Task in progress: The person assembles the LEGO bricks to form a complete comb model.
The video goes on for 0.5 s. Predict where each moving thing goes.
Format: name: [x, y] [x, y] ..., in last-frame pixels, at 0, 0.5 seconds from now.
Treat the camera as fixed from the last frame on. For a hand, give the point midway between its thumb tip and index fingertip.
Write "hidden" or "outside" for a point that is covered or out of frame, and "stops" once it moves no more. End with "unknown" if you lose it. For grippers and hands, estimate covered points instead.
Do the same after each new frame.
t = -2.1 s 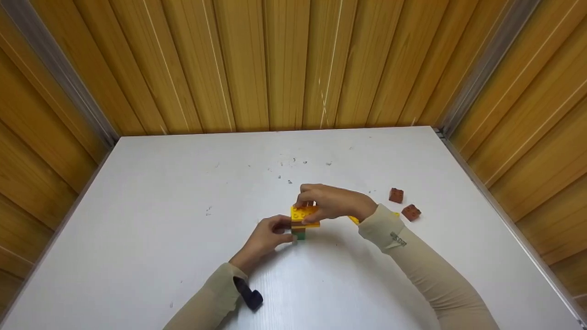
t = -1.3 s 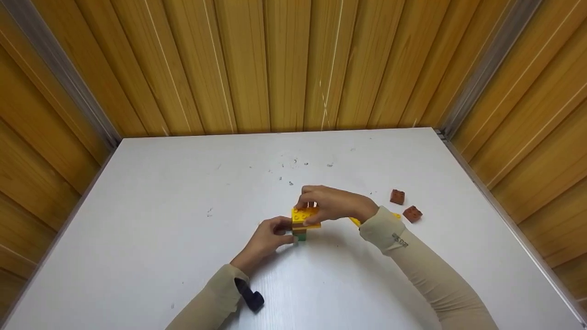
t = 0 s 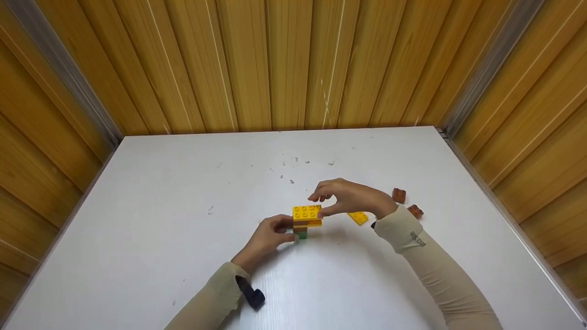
right hand: [319, 214] [337, 205]

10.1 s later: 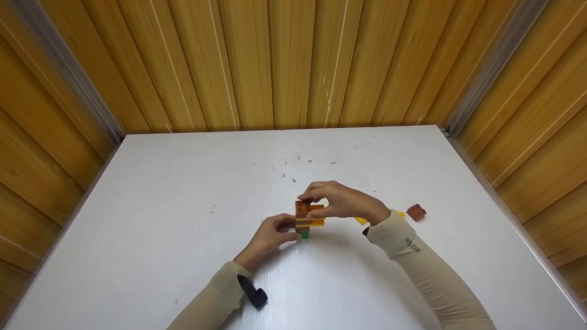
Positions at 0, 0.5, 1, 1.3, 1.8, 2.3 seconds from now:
right hand: [309, 213] [321, 207] [338, 205] [347, 204] [357, 207] [359, 213]

